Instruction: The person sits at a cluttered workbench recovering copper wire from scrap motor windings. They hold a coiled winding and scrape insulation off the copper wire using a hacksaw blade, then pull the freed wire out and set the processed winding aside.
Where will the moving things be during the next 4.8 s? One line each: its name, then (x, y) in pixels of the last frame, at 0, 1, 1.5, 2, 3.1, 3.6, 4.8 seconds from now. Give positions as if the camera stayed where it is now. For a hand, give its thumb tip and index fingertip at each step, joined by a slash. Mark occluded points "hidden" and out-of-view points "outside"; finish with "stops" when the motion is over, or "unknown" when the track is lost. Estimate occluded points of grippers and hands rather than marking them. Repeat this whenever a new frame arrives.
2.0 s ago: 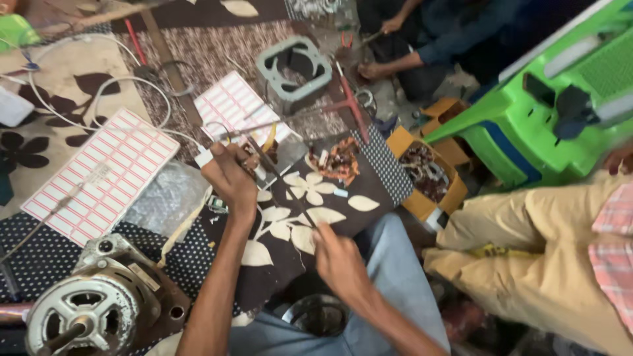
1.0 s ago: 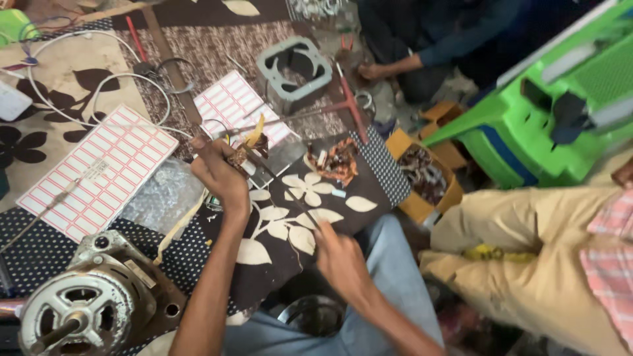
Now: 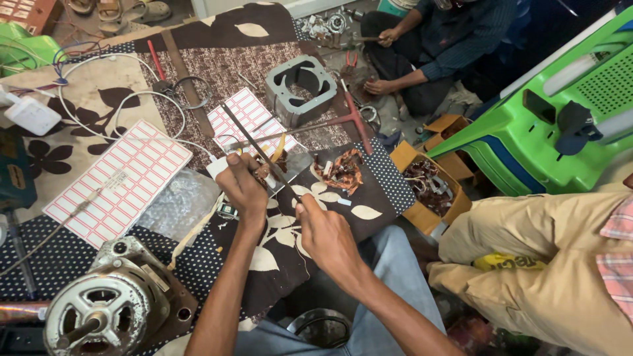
hacksaw blade: (262, 153) (273, 150) (246, 129) (301, 191) (273, 166) (311, 188) (291, 177)
copper winding ring with yellow tape: (267, 165) (260, 163) (264, 166) (252, 156) (266, 160) (261, 155) (279, 175)
left hand: (229, 156)/(254, 177) (220, 143)/(243, 167) (236, 147)/(250, 163) (217, 142)/(244, 161) (219, 151)/(253, 175) (210, 156)/(243, 172) (258, 148)/(269, 169)
right hand: (295, 205)/(302, 207) (306, 212)/(312, 215) (285, 192)/(292, 195) (318, 230)/(320, 226) (310, 229)/(313, 217) (336, 233)/(336, 224) (302, 197)/(312, 197)

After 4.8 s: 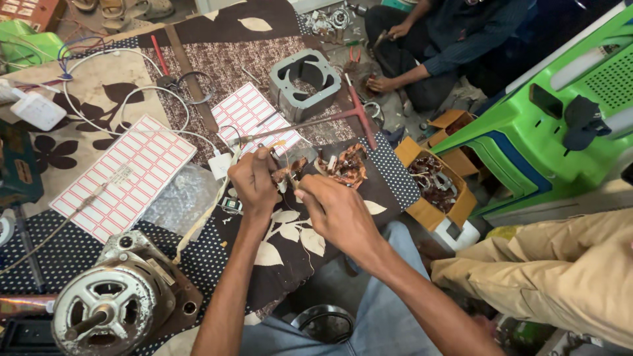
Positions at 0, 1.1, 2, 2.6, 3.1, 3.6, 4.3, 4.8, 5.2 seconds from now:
hacksaw blade: (291, 176) (303, 218) stops
copper winding ring with yellow tape: (280, 173) (286, 175) (282, 176) (286, 174) (287, 183) (280, 176) (249, 144) (260, 155) (268, 161)
left hand: (259, 148)/(270, 167) (280, 151)/(282, 163) (270, 141)/(270, 163) (277, 144)/(271, 174) (283, 152)/(283, 177) (279, 147)/(269, 172) (228, 126)/(237, 147) (211, 142)/(249, 160) (262, 177)/(269, 174)
right hand: (301, 194)/(311, 194) (313, 172)/(308, 159) (300, 174)/(298, 175) (338, 116)/(365, 139) (303, 180)/(313, 172) (310, 193)/(319, 204) (330, 255)/(332, 279) (403, 188)/(395, 199) (340, 184)/(342, 160)

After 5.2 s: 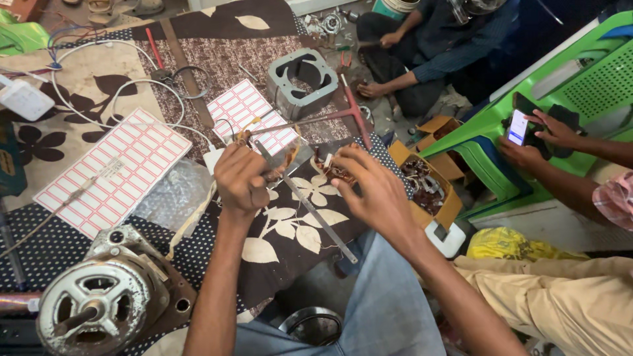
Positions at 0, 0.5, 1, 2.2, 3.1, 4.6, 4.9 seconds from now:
hacksaw blade: (306, 203) (306, 203) (306, 203) (306, 203) (306, 203) (331, 179) (335, 194)
copper winding ring with yellow tape: (267, 158) (269, 161) (273, 165) (298, 187) (295, 184) (238, 183) (254, 192)
left hand: (262, 173)/(267, 172) (281, 189)/(264, 180) (312, 220)/(281, 194) (294, 159)/(292, 178) (288, 155)/(287, 175) (262, 154)/(257, 168) (274, 151)/(263, 159)
right hand: (338, 183)/(340, 159) (328, 202)/(334, 190) (303, 197)/(297, 186) (304, 188)/(307, 180) (306, 183)/(308, 171) (301, 209)/(300, 192) (300, 234)/(305, 216)

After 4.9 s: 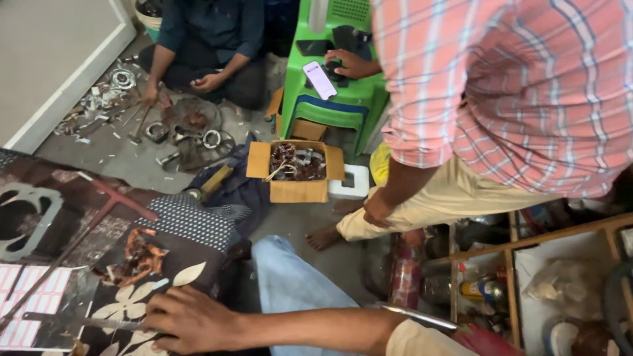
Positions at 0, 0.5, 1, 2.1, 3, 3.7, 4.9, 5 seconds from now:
hacksaw blade: (97, 322) (109, 326) (112, 329) hidden (114, 330) (94, 280) outside outside
copper winding ring with yellow tape: (77, 348) outside outside hidden outside outside outside outside
left hand: (61, 298)/(65, 308) (38, 335)/(37, 342) (54, 348)/(48, 350) unknown
right hand: (153, 345)/(147, 323) (162, 355)/(138, 318) outside/(136, 328) (165, 340)/(161, 319) (193, 324)/(193, 310) (170, 278)/(174, 280) outside outside

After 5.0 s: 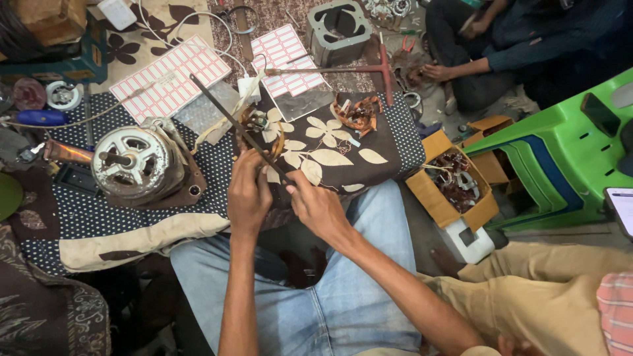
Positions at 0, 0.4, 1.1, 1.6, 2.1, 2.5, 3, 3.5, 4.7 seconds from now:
hacksaw blade: (241, 130) (237, 140) (258, 166) (229, 131) (287, 191) (227, 132) (254, 165) (226, 130) (246, 85)
left hand: (264, 167)/(261, 157) (256, 168)/(248, 160) (247, 166)/(242, 162) (251, 167)/(246, 162) (243, 167)/(237, 164) (247, 168)/(241, 161) (242, 168)/(237, 163) (248, 168)/(243, 162) (251, 173)/(246, 167)
right hand: (289, 188)/(290, 177) (288, 195)/(288, 185) (298, 212)/(297, 204) (286, 200)/(288, 194) (304, 216)/(300, 205) (287, 199)/(286, 192) (300, 218)/(298, 211) (288, 200)/(288, 194) (272, 163)/(287, 138)

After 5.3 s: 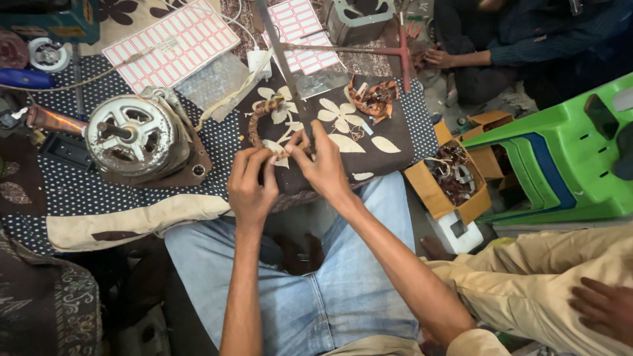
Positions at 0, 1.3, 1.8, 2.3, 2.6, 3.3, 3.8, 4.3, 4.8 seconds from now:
hacksaw blade: (280, 59) hidden (216, 99) (246, 122) (265, 136) (263, 175) (241, 131) (239, 132) (276, 170)
copper winding ring with yellow tape: (276, 127) (263, 136) (265, 139) (268, 142) (274, 137) (271, 141) stops
left hand: (269, 158)/(267, 152) (247, 153)/(242, 150) unknown
right hand: (285, 143)/(304, 141) (407, 231)/(401, 235) (588, 292)/(578, 296) (344, 223)/(339, 221) (293, 203)/(293, 207) (285, 213)/(288, 215) (278, 197)/(280, 205) (277, 204)/(281, 208) (300, 228)/(297, 235)

